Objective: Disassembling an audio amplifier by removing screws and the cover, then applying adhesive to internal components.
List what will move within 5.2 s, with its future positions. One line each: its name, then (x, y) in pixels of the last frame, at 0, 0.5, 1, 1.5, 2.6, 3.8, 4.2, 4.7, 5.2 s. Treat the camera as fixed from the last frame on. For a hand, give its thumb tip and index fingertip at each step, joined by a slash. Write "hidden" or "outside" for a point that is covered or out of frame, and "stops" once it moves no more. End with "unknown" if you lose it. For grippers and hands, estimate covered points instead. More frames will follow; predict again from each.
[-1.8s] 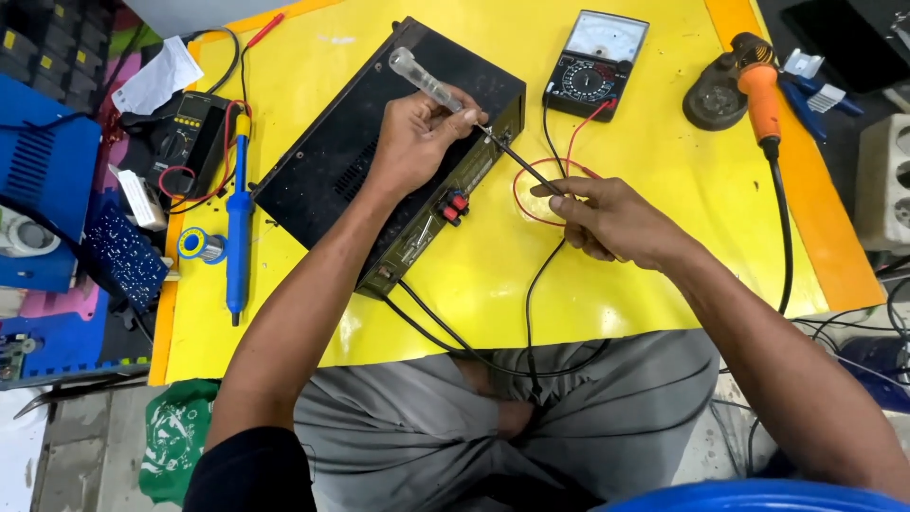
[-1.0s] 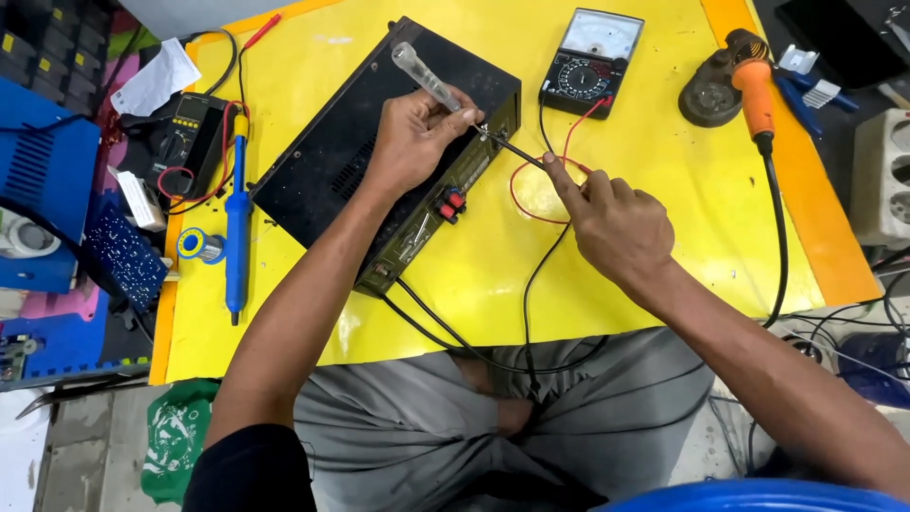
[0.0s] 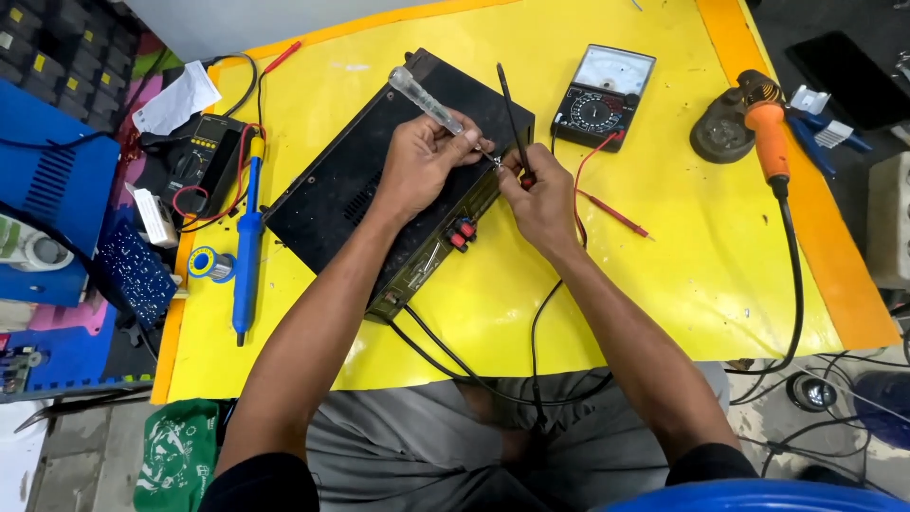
long red-handled screwdriver: (525, 161) (531, 162) (522, 164) (521, 158) (546, 191) (559, 244) (558, 246) (570, 223) (564, 230)
right hand: (502, 172)/(505, 169) (508, 177)/(509, 166) (503, 172)/(502, 168) (499, 167)/(500, 180) (523, 186)/(521, 209) (557, 253)/(548, 224) (555, 254)/(544, 226) (579, 231)/(560, 212) (558, 233)/(535, 233)

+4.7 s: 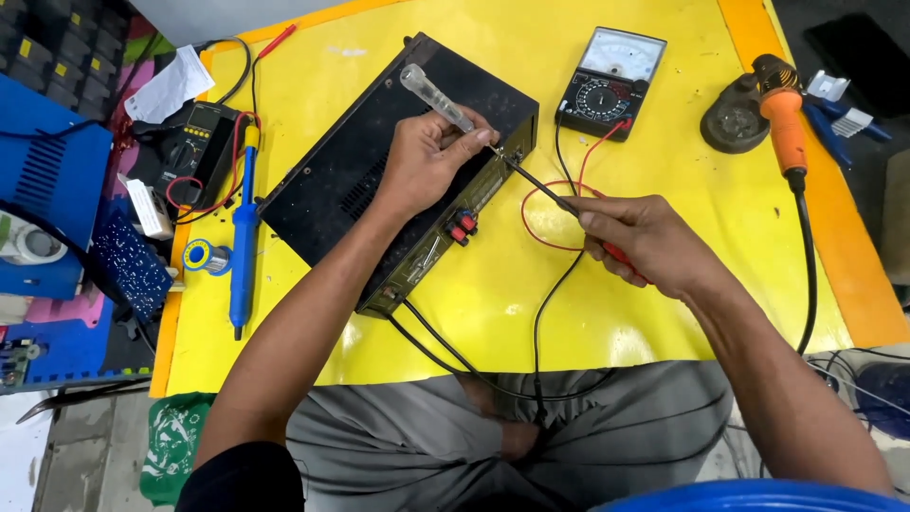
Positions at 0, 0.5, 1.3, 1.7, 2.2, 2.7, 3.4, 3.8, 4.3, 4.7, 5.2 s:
clear-handled tester screwdriver: (442, 102) (440, 102) (444, 99) (444, 102) (437, 94) (442, 93) (582, 198) (563, 207) (566, 206) (562, 198) (557, 191)
long red-handled screwdriver: (577, 215) (571, 222) (578, 204) (574, 213) (584, 210) (603, 200) (606, 228) (599, 217) (605, 220) (605, 216) (606, 205)
left hand: (484, 129)/(490, 127) (481, 126)/(486, 124) (482, 128)/(485, 123) (482, 127)/(485, 123) (476, 118)/(481, 116) (484, 114)/(486, 112) (550, 181)/(549, 179) (543, 178)/(548, 180) (549, 174)/(543, 174) (539, 172)/(541, 172) (526, 174)/(540, 162)
right hand: (587, 223)/(567, 203) (565, 225)/(541, 225) (582, 210)/(565, 189) (571, 229)/(565, 198) (583, 222)/(564, 191) (601, 206)/(593, 187) (614, 227)/(606, 218) (601, 220)/(603, 196) (608, 240)/(619, 215) (607, 231)/(613, 203) (602, 211)/(614, 191)

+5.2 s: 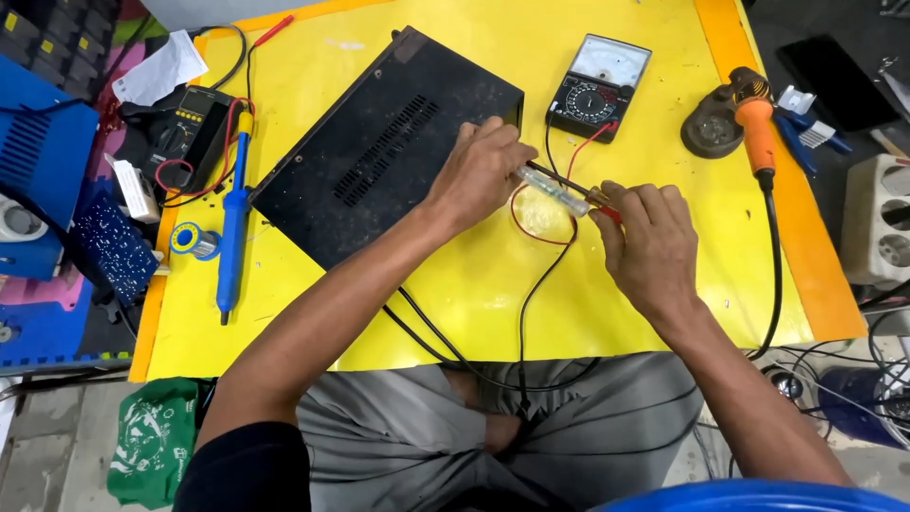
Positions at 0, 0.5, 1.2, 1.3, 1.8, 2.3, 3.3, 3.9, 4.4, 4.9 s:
black audio amplifier: (388, 151) (388, 151) (388, 151) (388, 151) (388, 151) (359, 163) (371, 186) (388, 196) (413, 183) (397, 180)
clear-handled tester screwdriver: (549, 188) (521, 113) (531, 142) (531, 161) (531, 143) (180, 160) (232, 218) (248, 251) (247, 159) (214, 110)
long red-handled screwdriver: (596, 201) (591, 209) (587, 192) (592, 203) (606, 159) (520, 112) (536, 159) (553, 150) (571, 225) (486, 272)
left hand: (520, 170)/(533, 159) (486, 164)/(508, 120) (489, 159)/(507, 132) (489, 158)/(505, 142) (494, 136)/(495, 125) (205, 177)/(215, 205) (261, 220)/(261, 190) (270, 257)/(270, 226) (276, 179)/(292, 154) (257, 129)/(281, 114)
right hand: (592, 206)/(604, 188) (586, 216)/(588, 196) (582, 197)/(601, 190) (579, 208)/(608, 197) (603, 166)/(618, 165) (496, 108)/(498, 107) (521, 163)/(524, 177) (538, 148)/(541, 178) (553, 231)/(550, 256) (483, 294)/(485, 295)

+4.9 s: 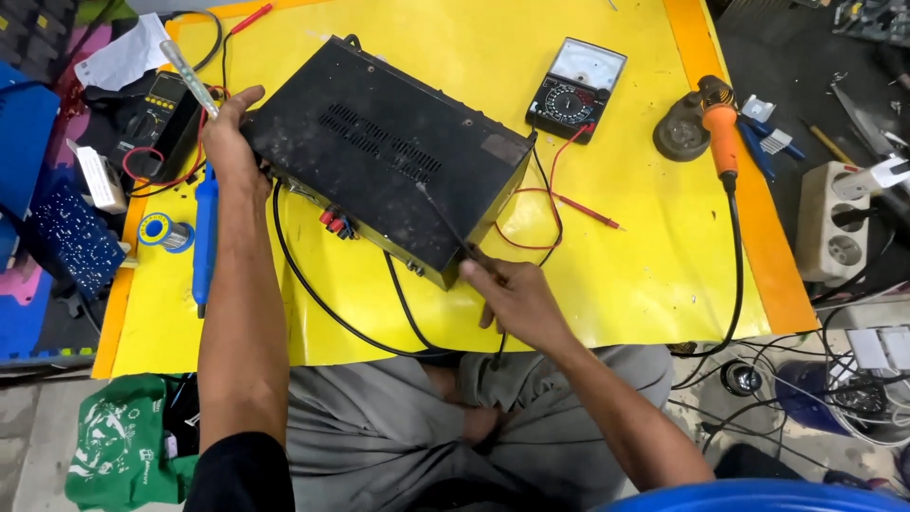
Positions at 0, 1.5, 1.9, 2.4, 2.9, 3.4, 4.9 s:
black audio amplifier: (387, 156) (400, 159) (393, 161) (393, 161) (393, 161) (364, 150) (354, 162)
clear-handled tester screwdriver: (192, 81) (277, 86) (273, 89) (360, 211) (311, 208) (262, 155) (420, 292)
long red-handled screwdriver: (469, 253) (535, 329) (543, 317) (552, 312) (564, 195) (513, 190) (508, 311)
left hand: (237, 103)/(262, 90) (285, 101)/(275, 98) (284, 102)/(274, 105) (328, 229)/(391, 235) (340, 227)/(341, 214) (290, 179)/(295, 161) (438, 264)/(430, 272)
right hand: (467, 273)/(468, 276) (536, 345)/(531, 321) (543, 333)/(540, 305) (545, 314)/(559, 303) (544, 202)/(549, 195) (489, 193)/(490, 209) (511, 326)/(507, 302)

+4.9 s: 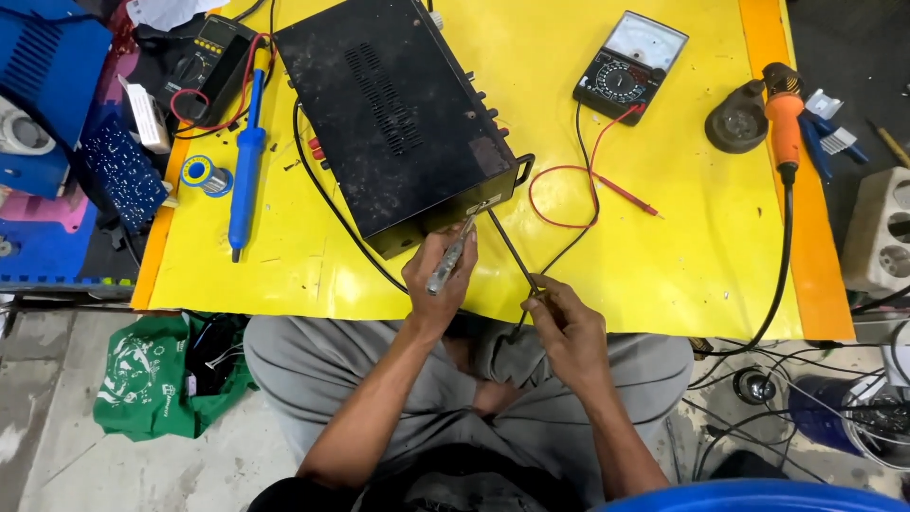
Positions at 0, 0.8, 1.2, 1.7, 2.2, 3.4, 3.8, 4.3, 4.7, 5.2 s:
long red-handled screwdriver: (535, 287) (518, 285) (526, 277) (534, 274) (538, 270) (538, 271) (541, 268) (541, 272) stops
left hand: (470, 232)/(461, 240) (470, 222)/(455, 243) (467, 224)/(453, 249) (475, 226)/(462, 242) (483, 231)/(474, 229) stops
right hand: (536, 302)/(535, 279) (514, 299)/(519, 274) (533, 285)/(524, 271) (538, 284)/(531, 268) (534, 282)/(536, 255) (530, 262)/(539, 268) (529, 250)/(537, 258) (517, 247)/(529, 249) (515, 241)/(523, 245) (514, 233)/(525, 240)

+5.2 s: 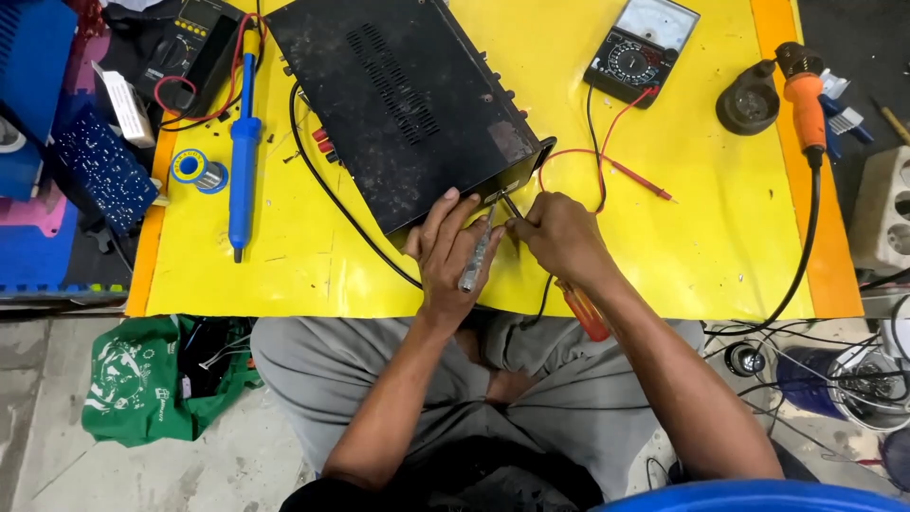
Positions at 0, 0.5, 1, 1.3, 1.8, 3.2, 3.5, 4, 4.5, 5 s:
clear-handled tester screwdriver: (476, 257) (477, 258) (453, 278) (444, 285) (430, 290) (431, 294) (421, 298) (418, 300) (428, 313) (383, 291)
long red-handled screwdriver: (555, 267) (545, 272) (546, 254) (546, 256) (550, 262) (529, 267) (530, 269) (530, 272) (523, 282) (489, 324)
left hand: (503, 224)/(488, 222) (503, 225)/(488, 223) (481, 251)/(469, 246) (472, 259)/(458, 252) (461, 259)/(448, 253) (460, 265)/(447, 260) (448, 266)/(437, 262) (446, 270)/(435, 264) (459, 285)/(448, 279) (428, 295)/(430, 274)
right hand: (523, 222)/(534, 229) (512, 218)/(523, 223) (510, 189)/(498, 204) (509, 191)/(503, 195) (520, 186)/(506, 200) (503, 189)/(496, 198) (510, 190)/(500, 198) (512, 191)/(503, 198) (498, 214)/(499, 221) (439, 281)/(431, 300)

